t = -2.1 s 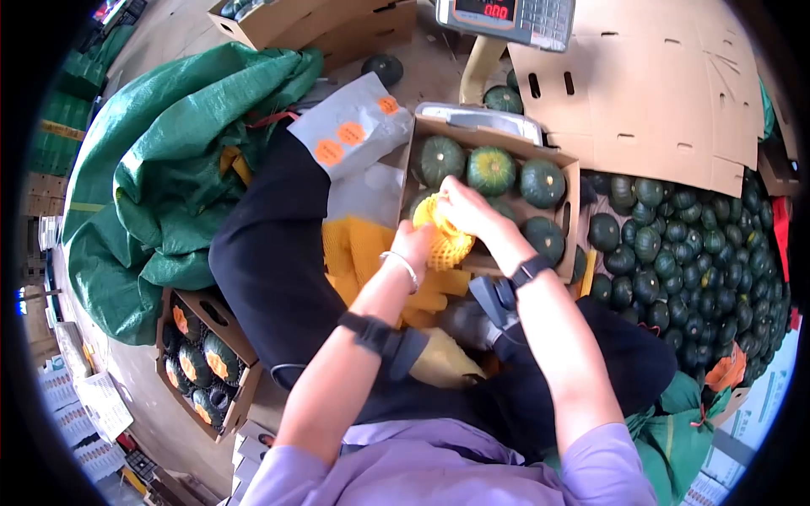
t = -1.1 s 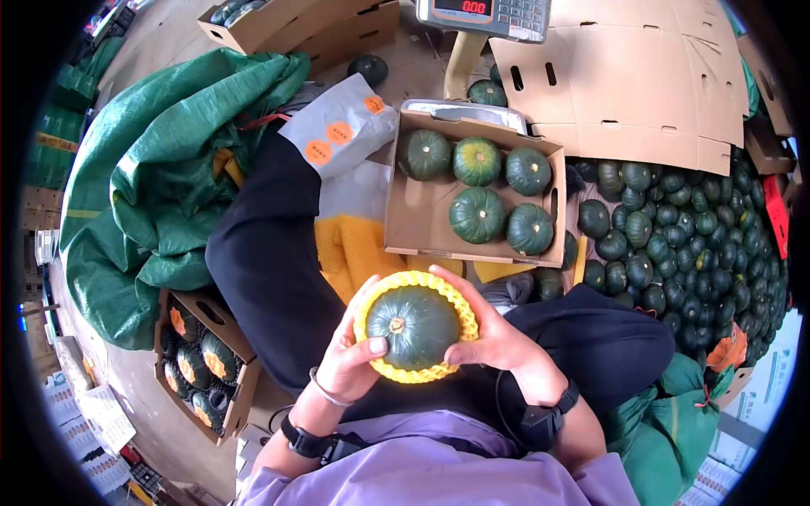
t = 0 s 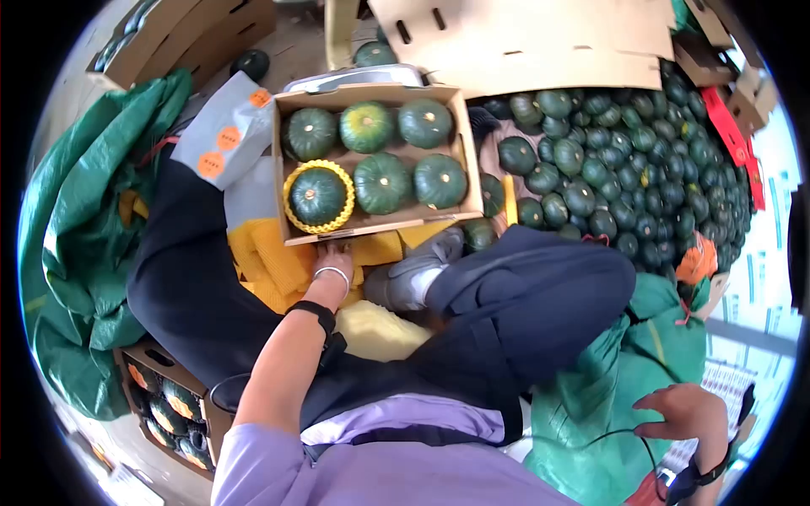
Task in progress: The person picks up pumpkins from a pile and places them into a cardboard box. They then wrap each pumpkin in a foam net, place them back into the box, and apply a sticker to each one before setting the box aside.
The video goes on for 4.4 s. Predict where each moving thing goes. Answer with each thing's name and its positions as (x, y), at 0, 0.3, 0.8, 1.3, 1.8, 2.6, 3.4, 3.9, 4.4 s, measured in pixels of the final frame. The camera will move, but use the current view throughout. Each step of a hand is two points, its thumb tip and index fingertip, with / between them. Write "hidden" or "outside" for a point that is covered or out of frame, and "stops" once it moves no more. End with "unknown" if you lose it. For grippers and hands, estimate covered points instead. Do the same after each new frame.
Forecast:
dark green pumpkin: (382, 183) (382, 183) (382, 183) (382, 183) (382, 183) (382, 183) (357, 276) (352, 262) (369, 186)
yellow foam net: hidden hidden hidden (369, 314) (365, 287) (389, 201) (358, 277) (339, 258) (365, 185)
left hand: (347, 271)/(347, 251) (346, 275)/(340, 255) (358, 266)/(350, 241) (373, 293)/(373, 292) (328, 289)/(326, 255) (355, 194)/(354, 198) (343, 301)/(324, 242) (362, 291)/(297, 226) (335, 297)/(330, 297)
right hand: (641, 431)/(636, 400) (439, 308)/(439, 281) (427, 251)/(431, 231) (385, 272)/(386, 254) (388, 278)/(400, 264) (399, 168)/(406, 158) (386, 301)/(384, 224) (354, 302)/(328, 229) (361, 224)/(355, 169)

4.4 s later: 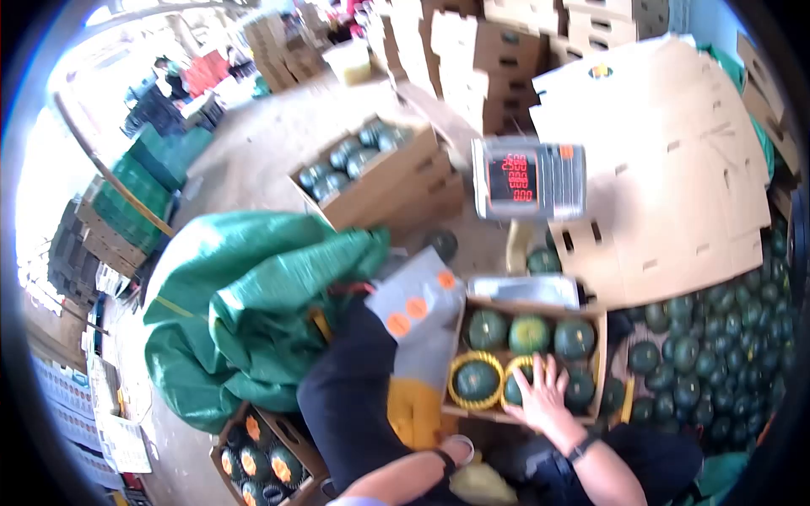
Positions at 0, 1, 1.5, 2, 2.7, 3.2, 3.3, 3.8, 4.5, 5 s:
dark green pumpkin: (577, 387) (577, 387) (577, 387) (544, 441) (506, 447) (528, 434) (567, 392) (565, 389) stops
yellow foam net: hidden (526, 449) (563, 450) (540, 443) (508, 447) (522, 431) (562, 390) (566, 387) stops
yellow foam net: hidden hidden hidden hidden hidden hidden hidden hidden (474, 472) (455, 487)
left hand: (461, 453)/(456, 452) (508, 456)/(513, 428) (546, 447)/(546, 438) (519, 407)/(526, 410) (491, 461)/(486, 419) (498, 456)/(484, 413) (477, 439)/(473, 415) (473, 431)/(471, 418) (486, 469)/(478, 464) (477, 458)/(483, 423)
right hand: (508, 412)/(516, 372) (539, 451)/(546, 443) (597, 422)/(594, 422) (569, 433)/(578, 432) (528, 474)/(535, 421) (520, 455)/(534, 410) (552, 419)/(562, 379) (549, 410)/(555, 375) (504, 453)/(512, 449) (484, 474)/(482, 444)

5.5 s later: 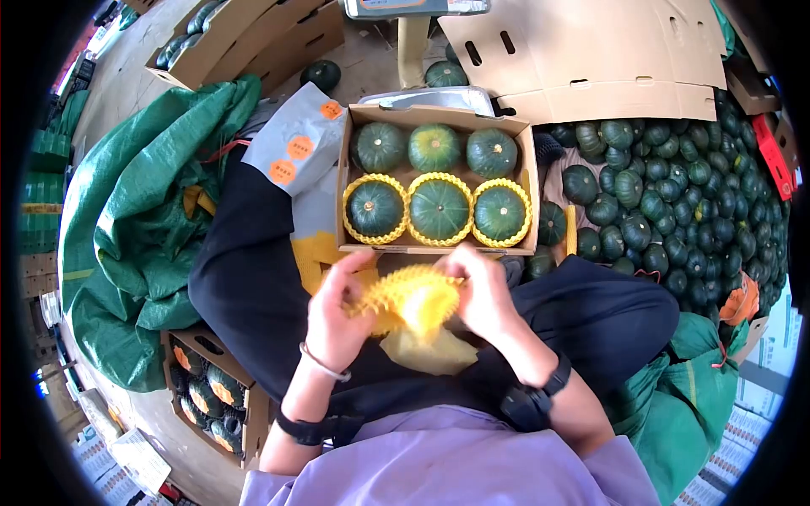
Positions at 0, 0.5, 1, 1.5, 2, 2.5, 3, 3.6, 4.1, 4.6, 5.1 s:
dark green pumpkin: (380, 148) (380, 148) (363, 190) (371, 309) (369, 279) (366, 122) (375, 155) stops
green pumpkin with yellow patch: (434, 148) (434, 148) (434, 148) (434, 148) (434, 148) (434, 148) (434, 148) (434, 148) (434, 148) (434, 148) (426, 174)
yellow foam net: (410, 301) (401, 237) (361, 204) (369, 306) (355, 277) (361, 121) (373, 155) (379, 154) stops
yellow foam net: hidden hidden hidden hidden hidden hidden hidden (394, 321) (418, 322) (428, 262) (424, 180)
left hand: (384, 315)/(376, 256) (363, 232)/(371, 222) (313, 180)/(321, 178) (340, 292)/(392, 285) (381, 313)/(318, 250) (344, 229)/(333, 220) (329, 223)/(318, 218) (389, 295)/(366, 248) (402, 296)/(392, 244) (367, 237)/(394, 216) (386, 166)/(389, 166)
right hand: (428, 293)/(443, 280) (430, 185)/(425, 187) (396, 173)/(412, 170) (404, 251)/(393, 231) (380, 329)/(348, 248) (355, 163)/(353, 109) (366, 184)/(359, 138) (407, 288)/(397, 257) (435, 293)/(424, 262) (470, 254)/(455, 244) (456, 159)/(470, 156)

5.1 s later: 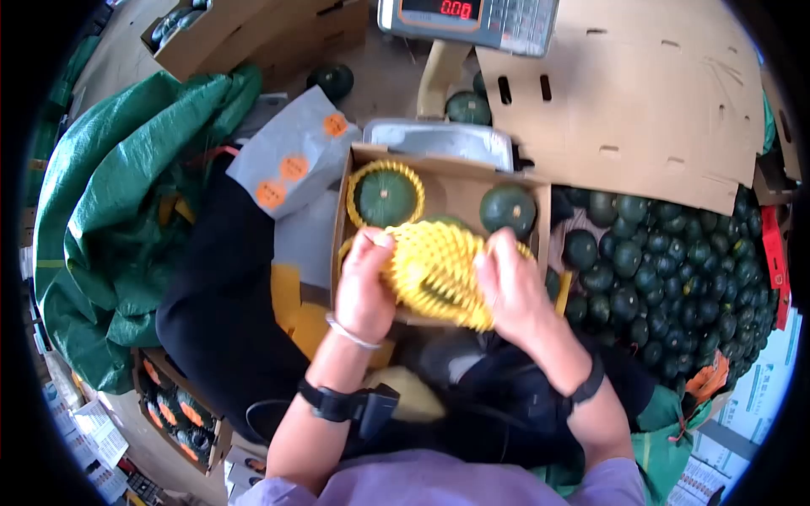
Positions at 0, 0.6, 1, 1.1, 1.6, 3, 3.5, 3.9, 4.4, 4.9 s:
green pumpkin with yellow patch: (438, 259) (396, 370) (402, 365) (396, 356) (445, 201) stops
dark green pumpkin: (508, 210) (508, 210) (508, 210) (508, 210) (508, 210) (508, 210) (508, 210) (497, 280) (407, 370) (401, 417)
yellow foam net: (437, 272) (397, 368) (388, 358) (383, 350) (441, 200) (448, 205) stops
yellow foam net: hidden hidden hidden hidden hidden (402, 388) (513, 246) (487, 305) (406, 366) (397, 402)
left hand: (393, 238)/(396, 237) (381, 396)/(367, 334) (408, 401)/(352, 324) (413, 392)/(347, 315) (337, 334)/(335, 330) (389, 378)/(398, 340) (500, 247)/(491, 241) (445, 270)/(446, 272) (357, 330)/(362, 329) (347, 362)/(408, 371)
right hand: (476, 249)/(491, 245) (426, 398)/(434, 324) (396, 412)/(402, 345) (386, 394)/(372, 338) (435, 237)/(424, 185) (450, 398)/(460, 387) (529, 215)/(531, 209) (530, 293)/(546, 286) (444, 355)/(457, 346) (454, 373)/(435, 359)

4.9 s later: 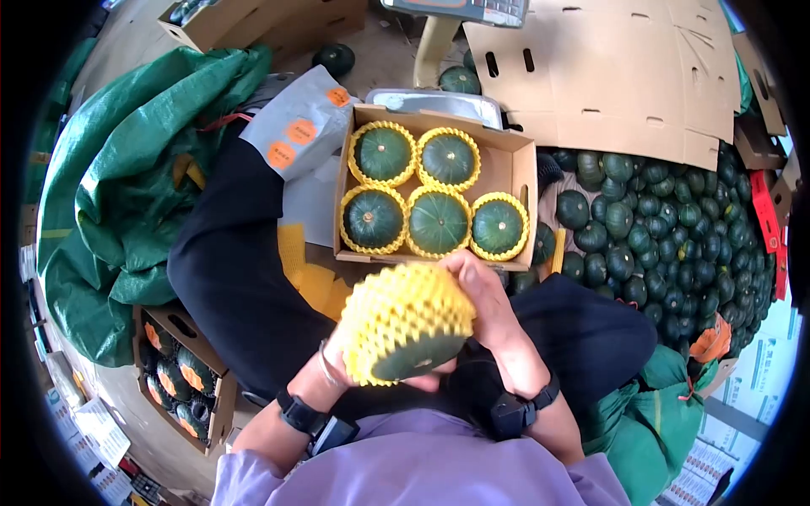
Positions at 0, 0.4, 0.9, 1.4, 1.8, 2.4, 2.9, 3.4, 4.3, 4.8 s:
dark green pumpkin: (410, 331) (405, 309) (486, 230) (496, 166) stops
yellow foam net: (405, 316) (405, 308) (470, 226) (493, 166) (496, 165) stops
white sheet of green stickers: (309, 205) (309, 205) (309, 205) (309, 205) (309, 205) (325, 195) (293, 131) (281, 301) (285, 320) (245, 307)
green label sticker: hidden hidden hidden hidden hidden hidden hidden (289, 261) (280, 303) (363, 204)
green label sticker: hidden hidden hidden hidden hidden hidden hidden (267, 182) (238, 224) (228, 241)
green label sticker: hidden hidden hidden hidden hidden hidden hidden (329, 181) (276, 219) (261, 232)
left hand: (356, 276)/(415, 285) (381, 331)/(366, 259) (456, 236)/(444, 187) (462, 186)/(472, 141) (293, 171)/(293, 170) (335, 224)/(330, 217) (245, 158)/(247, 155) (206, 327)/(244, 290) (276, 347)/(280, 330) (230, 336)/(231, 317)
right hand: (460, 268)/(441, 268) (435, 354)/(439, 253) (470, 259)/(488, 199) (485, 194)/(481, 148) (476, 194)/(478, 153) (470, 261)/(482, 229) (439, 271)/(450, 233) (373, 331)/(363, 280) (298, 337)/(287, 315) (365, 218)/(366, 212)

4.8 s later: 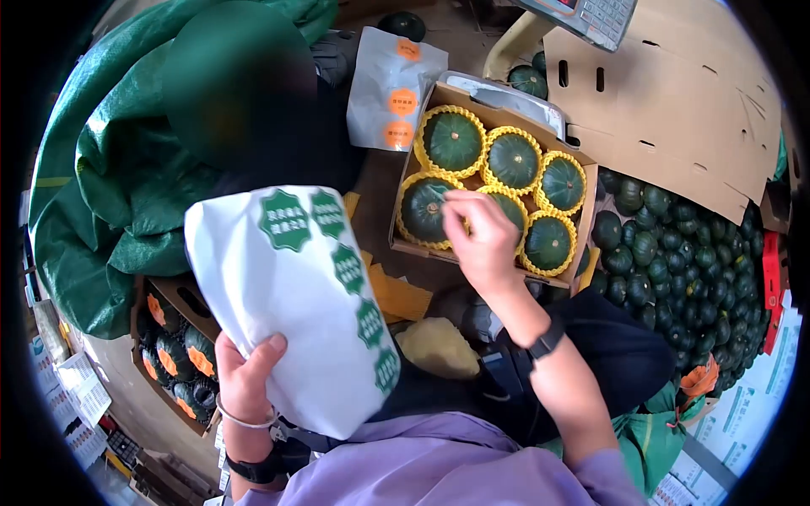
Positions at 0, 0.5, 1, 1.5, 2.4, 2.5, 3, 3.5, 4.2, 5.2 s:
white sheet of green stickers: (297, 304) (290, 263) (304, 324) (318, 323) (295, 279) (301, 275) (455, 285) (494, 314) (473, 330) (446, 310)
green label sticker: (285, 220) (262, 186) (313, 249) (322, 261) (456, 129) (445, 129) (455, 132) (465, 134) stops
green label sticker: (328, 214) (317, 154) hidden hidden (329, 201) (332, 197) (505, 177) (499, 236) (472, 247) (536, 164)
left hand: (279, 341)/(277, 314) (262, 326)/(262, 308) (290, 373)/(287, 309) (309, 369)/(310, 339) (250, 316)/(269, 262) (252, 309)/(278, 259) (334, 278)/(297, 221) (479, 287)/(486, 282) (472, 272)/(470, 275) (435, 261)/(434, 254)
right hand: (449, 215)/(452, 210) (407, 231)/(409, 188) (321, 282)/(309, 250) (327, 287)/(321, 263) (441, 154)/(449, 140) (434, 151)/(451, 120) (477, 315)/(461, 266) (503, 286)/(514, 252) (481, 271)/(476, 255) (541, 178)/(542, 175)

